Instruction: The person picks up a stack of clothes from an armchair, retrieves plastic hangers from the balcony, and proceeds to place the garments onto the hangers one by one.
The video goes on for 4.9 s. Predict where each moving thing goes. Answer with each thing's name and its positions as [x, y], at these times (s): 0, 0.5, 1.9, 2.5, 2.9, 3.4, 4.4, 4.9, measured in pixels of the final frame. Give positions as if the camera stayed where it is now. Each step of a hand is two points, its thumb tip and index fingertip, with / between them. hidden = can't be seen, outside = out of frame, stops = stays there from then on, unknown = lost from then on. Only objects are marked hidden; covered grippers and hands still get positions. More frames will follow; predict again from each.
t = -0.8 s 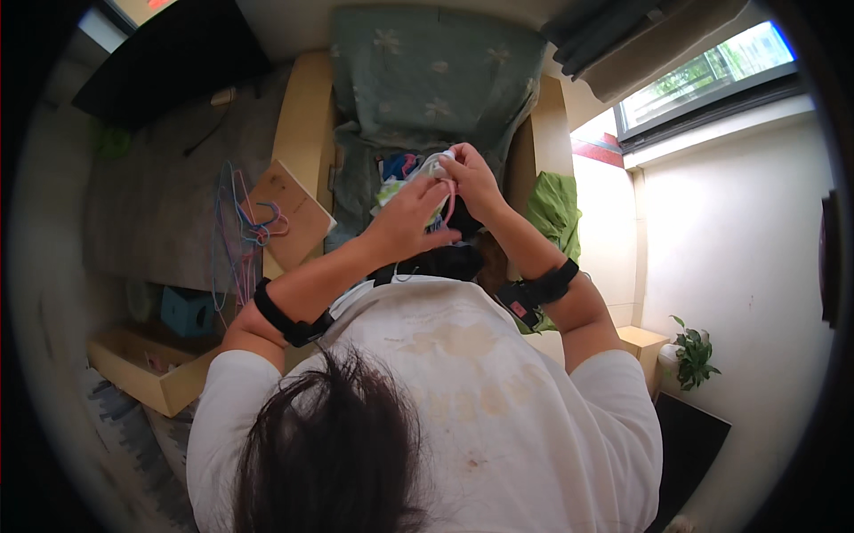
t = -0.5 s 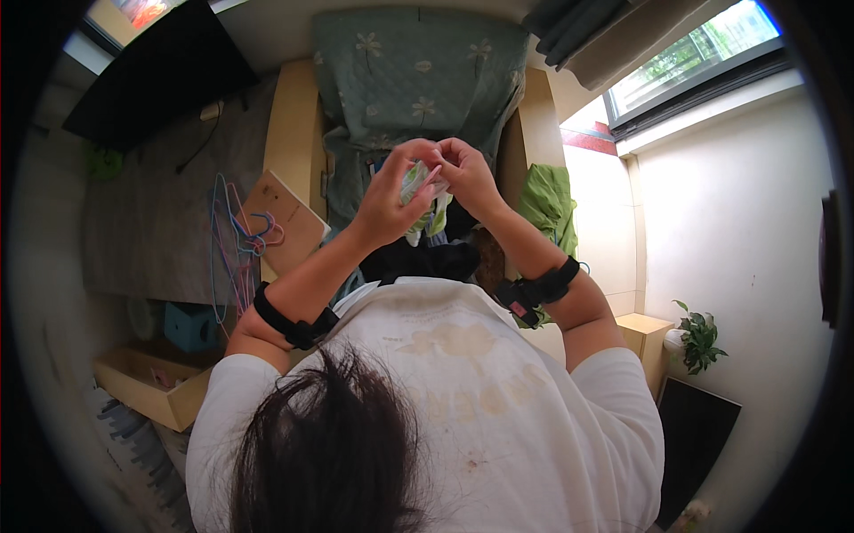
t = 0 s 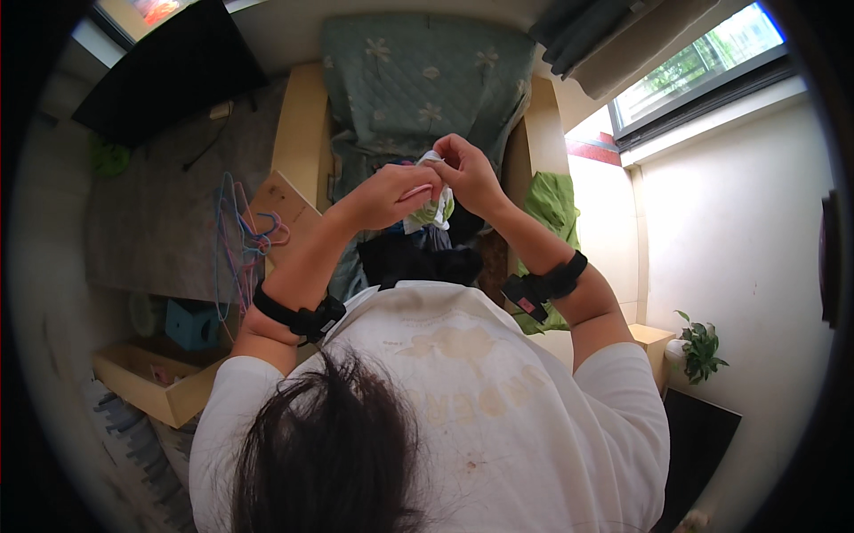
white shirt with green print: [432, 204] [387, 188] [406, 181] [419, 202] [422, 196] [408, 205] [403, 201] [423, 201]
pink plastic hanger: [416, 191] hidden hidden hidden hidden hidden [418, 159] [448, 159]
left hand: [428, 198]/[435, 196] [424, 178]/[425, 173] [401, 145]/[404, 136] [418, 186]/[423, 179] [437, 166]/[438, 162] [422, 169]/[417, 166] [368, 142]/[369, 138] [386, 185]/[387, 178]
right hand: [431, 161]/[437, 155] [442, 166]/[448, 158] [468, 175]/[483, 123] [492, 167]/[483, 162] [465, 168]/[461, 159] [447, 175]/[445, 164] [479, 154]/[483, 150] [503, 163]/[506, 155]

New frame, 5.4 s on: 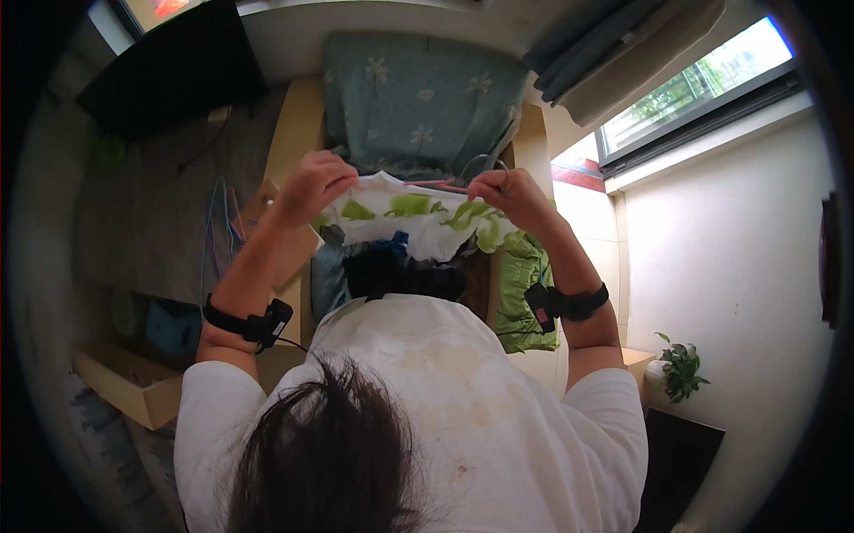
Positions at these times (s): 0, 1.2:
white shirt with green print: [414, 216] [391, 204]
pink plastic hanger: [434, 184] [450, 165]
left hand: [354, 179]/[353, 174] [257, 152]/[266, 156]
right hand: [474, 188]/[475, 193] [485, 174]/[472, 168]

